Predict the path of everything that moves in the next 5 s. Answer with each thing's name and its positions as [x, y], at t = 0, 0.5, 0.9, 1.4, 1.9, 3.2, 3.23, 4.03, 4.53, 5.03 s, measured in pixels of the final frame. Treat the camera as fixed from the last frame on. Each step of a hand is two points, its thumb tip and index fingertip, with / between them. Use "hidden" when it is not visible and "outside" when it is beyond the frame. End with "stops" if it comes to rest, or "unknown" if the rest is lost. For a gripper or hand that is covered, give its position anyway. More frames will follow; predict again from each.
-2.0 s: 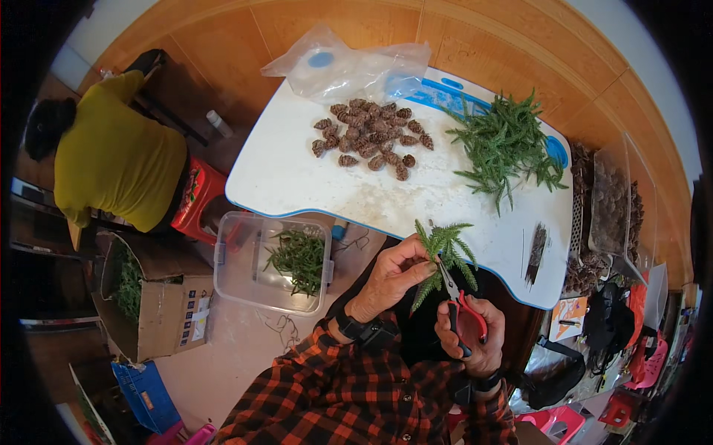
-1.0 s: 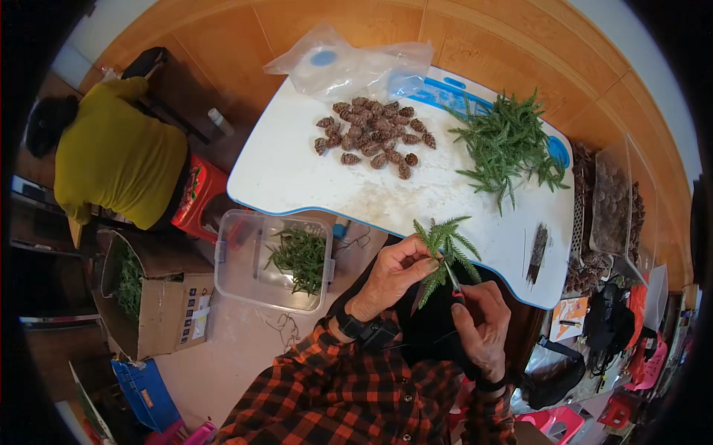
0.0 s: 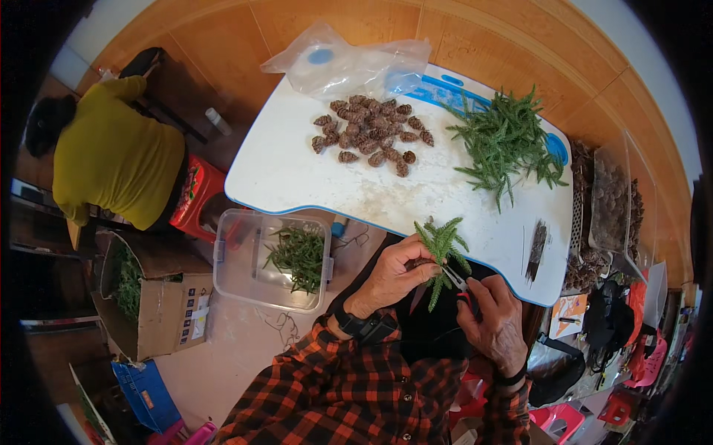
red-handled needle-nose pliers: [461, 289] [462, 287] [468, 281] [479, 225] [488, 229] stops
green pine sprig with pine cone: [440, 250] [441, 250] [431, 242] [422, 243] [326, 254] hidden hidden hidden hidden hidden
left hand: [439, 269]/[442, 261] [439, 266]/[443, 261] [429, 256]/[434, 251] [421, 250]/[426, 245] [321, 259]/[324, 253] [395, 302]/[405, 256] [394, 302]/[405, 256] [382, 307]/[390, 257] unknown
right hand: [466, 305]/[474, 281] [467, 302]/[472, 283] [472, 292]/[480, 275] [487, 238]/[491, 225] [458, 284]/[458, 280] [443, 296]/[443, 284] [442, 296]/[442, 284] [431, 295]/[430, 281] [429, 294]/[427, 282] [422, 294]/[419, 282]

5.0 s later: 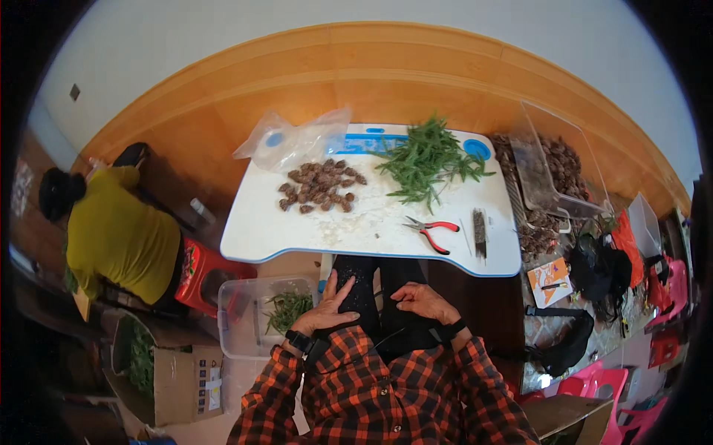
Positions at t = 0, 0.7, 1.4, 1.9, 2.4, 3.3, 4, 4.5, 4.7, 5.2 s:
left hand: [359, 316]/[352, 278] [355, 321]/[351, 284] [331, 276]/[331, 262] [338, 220]/[334, 205] [313, 216]/[304, 198] [328, 224]/[327, 208] [333, 228]/[324, 215] [365, 247]/[363, 239] [375, 251]/[373, 244] [386, 257]/[384, 251]
right hand: [400, 307]/[395, 299] [404, 310]/[398, 301] [415, 304]/[408, 299] [415, 306]/[409, 300] [413, 306]/[407, 301] [423, 303]/[420, 297] [479, 255]/[480, 254] [476, 256]/[481, 256] [476, 255]/[481, 252] [476, 257]/[478, 250]

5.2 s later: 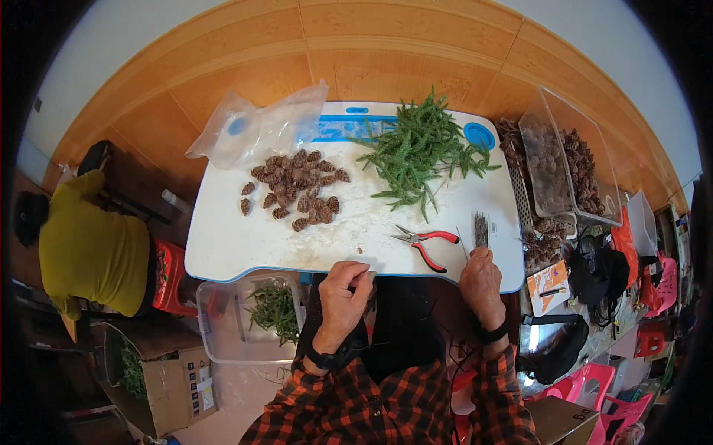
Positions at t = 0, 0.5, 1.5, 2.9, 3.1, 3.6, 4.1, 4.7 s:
green pine sprig: hidden hidden hidden hidden [407, 200] [429, 208] [431, 216] [449, 196]
thin metal wire: hidden [476, 260] [426, 275] hidden hidden hidden hidden hidden
left hand: [368, 274]/[365, 267] [411, 286]/[414, 279] [427, 287]/[434, 286] [410, 280]/[413, 281] stops
right hand: [472, 264]/[475, 256] [470, 269]/[477, 260] [432, 272]/[430, 274] [405, 183]/[402, 187] [410, 184]/[407, 189] [446, 183]/[445, 182] [446, 204]/[451, 208] [484, 182]/[479, 183]

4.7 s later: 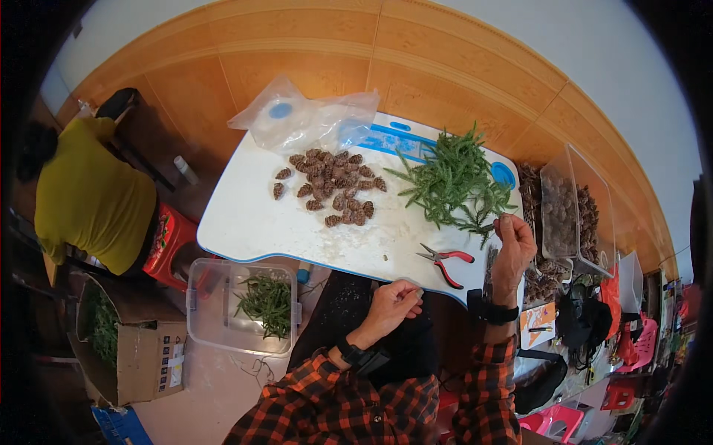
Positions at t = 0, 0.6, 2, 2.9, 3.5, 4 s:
green pine sprig: [477, 224] [434, 260] [403, 249] stops
small brown pine cone: [332, 220] [332, 220] [336, 221] [340, 225] [367, 256] [381, 269]
left hand: [420, 292]/[421, 294] [409, 273]/[412, 256] [336, 229]/[334, 210] [342, 228]/[339, 218] [361, 258]/[366, 237] [372, 269]/[381, 254]
right hand: [507, 217]/[502, 217] [472, 247]/[466, 250] [436, 288]/[426, 292] [430, 295]/[421, 297] [425, 308]/[419, 310] [427, 317]/[420, 320]

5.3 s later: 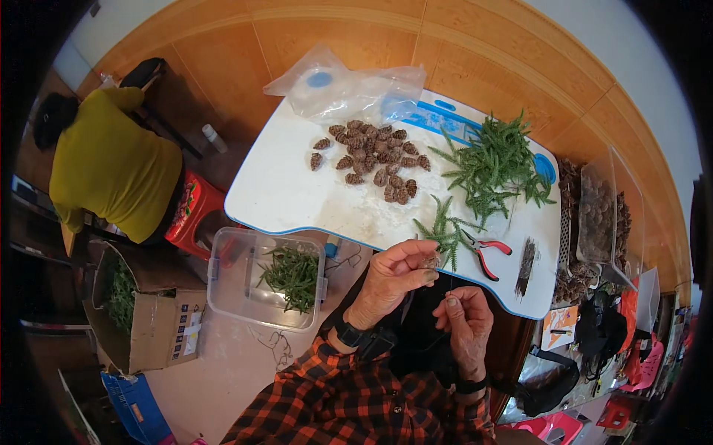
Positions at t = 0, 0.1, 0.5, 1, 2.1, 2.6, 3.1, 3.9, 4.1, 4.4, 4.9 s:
small brown pine cone: [430, 260] [430, 260] [430, 261] [435, 267] [439, 274] [441, 279] [442, 278] [436, 278] [434, 276] [419, 262] [421, 263]
thin metal wire: [451, 286] [450, 285] [444, 283] [442, 282] [447, 281] [449, 283] [448, 283] [441, 282] stops
left hand: [427, 274]/[433, 246] [428, 274]/[435, 247] [423, 264]/[436, 247] [432, 274]/[442, 253] [432, 274]/[445, 263] [433, 273]/[446, 265] [433, 273]/[447, 266] [428, 271]/[439, 266] [427, 269]/[437, 264] [414, 256]/[423, 253] [415, 256]/[424, 251]
right hand: [451, 297]/[449, 297] [451, 294]/[450, 294] [448, 294]/[447, 293] [446, 288]/[446, 286] [453, 289]/[455, 283] [452, 289]/[456, 280] [453, 288]/[456, 280] [445, 289]/[448, 283] stops

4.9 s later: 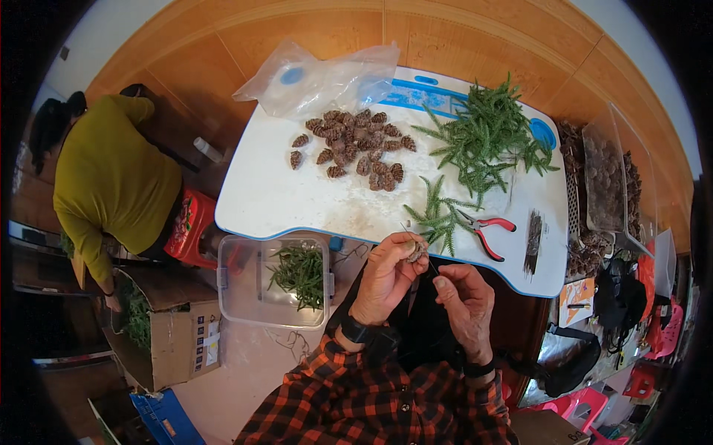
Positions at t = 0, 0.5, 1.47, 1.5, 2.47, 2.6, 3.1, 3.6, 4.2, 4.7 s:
small brown pine cone: [414, 251] [424, 260] [432, 265] [432, 265] [434, 266] [435, 265] [436, 268] [436, 270] [437, 273] [434, 282]
thin metal wire: [433, 267] [438, 265] [444, 271] [444, 271] [444, 271] [446, 270] [448, 271] [448, 272] [448, 275] [445, 280]
left hand: [407, 245]/[417, 239] [417, 253]/[428, 248] [425, 258]/[436, 253] [424, 258]/[436, 253] [426, 259]/[437, 254] [426, 258]/[439, 252] [427, 263]/[439, 255] [426, 263]/[438, 256] [428, 267]/[439, 262] [425, 275]/[436, 273]
right hand: [441, 278]/[441, 272] [443, 274]/[443, 270] [453, 274]/[455, 275] [453, 274]/[455, 275] [451, 276]/[452, 277] [452, 276]/[455, 276] stops

